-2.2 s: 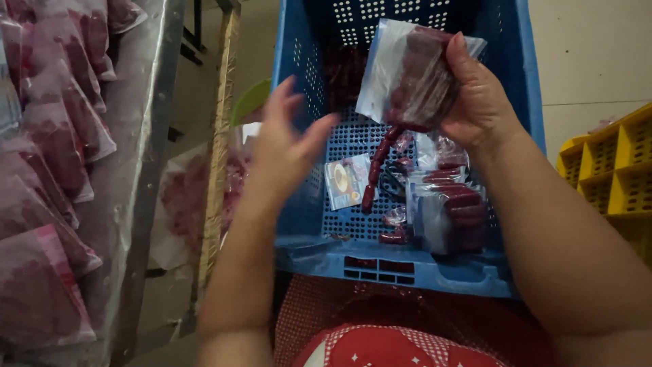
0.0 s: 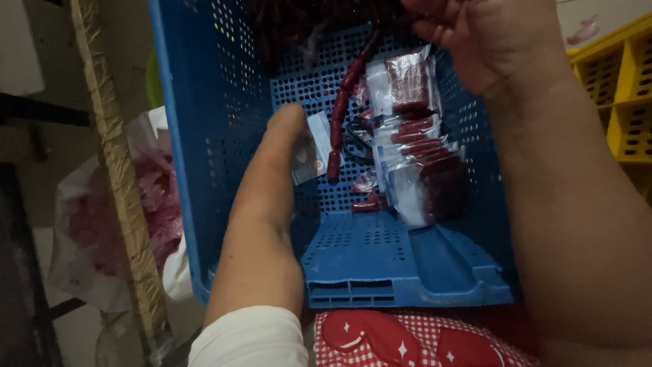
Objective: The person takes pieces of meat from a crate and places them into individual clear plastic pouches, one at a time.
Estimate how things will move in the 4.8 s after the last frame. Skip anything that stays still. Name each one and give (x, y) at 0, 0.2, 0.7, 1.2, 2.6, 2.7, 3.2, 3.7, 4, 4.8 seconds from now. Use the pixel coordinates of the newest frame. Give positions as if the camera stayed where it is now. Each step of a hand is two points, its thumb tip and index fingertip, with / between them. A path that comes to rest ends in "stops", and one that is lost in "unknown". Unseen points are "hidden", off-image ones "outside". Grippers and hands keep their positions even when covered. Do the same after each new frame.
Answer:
clear pouch with blue printed label: (309, 148) (311, 149) (307, 146) (328, 34) outside outside outside outside (391, 4) outside
left hand: (308, 131)/(302, 116) (302, 130)/(301, 122) (292, 126)/(289, 111) (312, 15)/(317, 4) outside outside (305, 3)/(299, 11) outside outside outside

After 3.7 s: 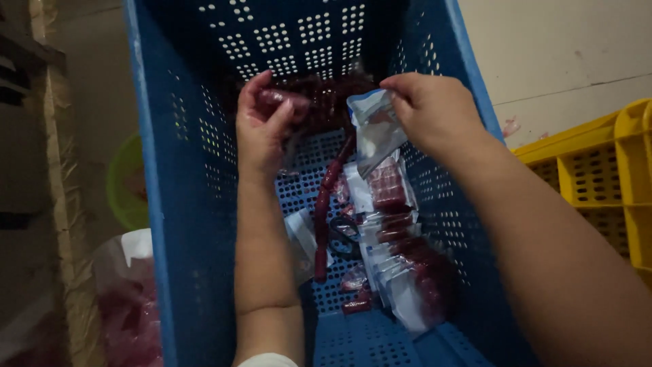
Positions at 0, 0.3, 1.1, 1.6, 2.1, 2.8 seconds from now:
clear pouch with blue printed label: (376, 127) (375, 140) (389, 103) (380, 77) (395, 82) (390, 101)
short red sausage piece: (283, 101) (368, 116) (372, 93) (375, 76) (396, 85) hidden
left hand: (292, 107)/(269, 75) (365, 122)/(370, 99) (372, 101)/(365, 95) (362, 89)/(348, 82) (370, 93)/(363, 94) (315, 74)/(300, 72)
right hand: (393, 94)/(383, 85) (388, 96)/(381, 83) (393, 71)/(380, 42) (400, 61)/(381, 62) (413, 67)/(397, 58) (416, 78)/(403, 67)

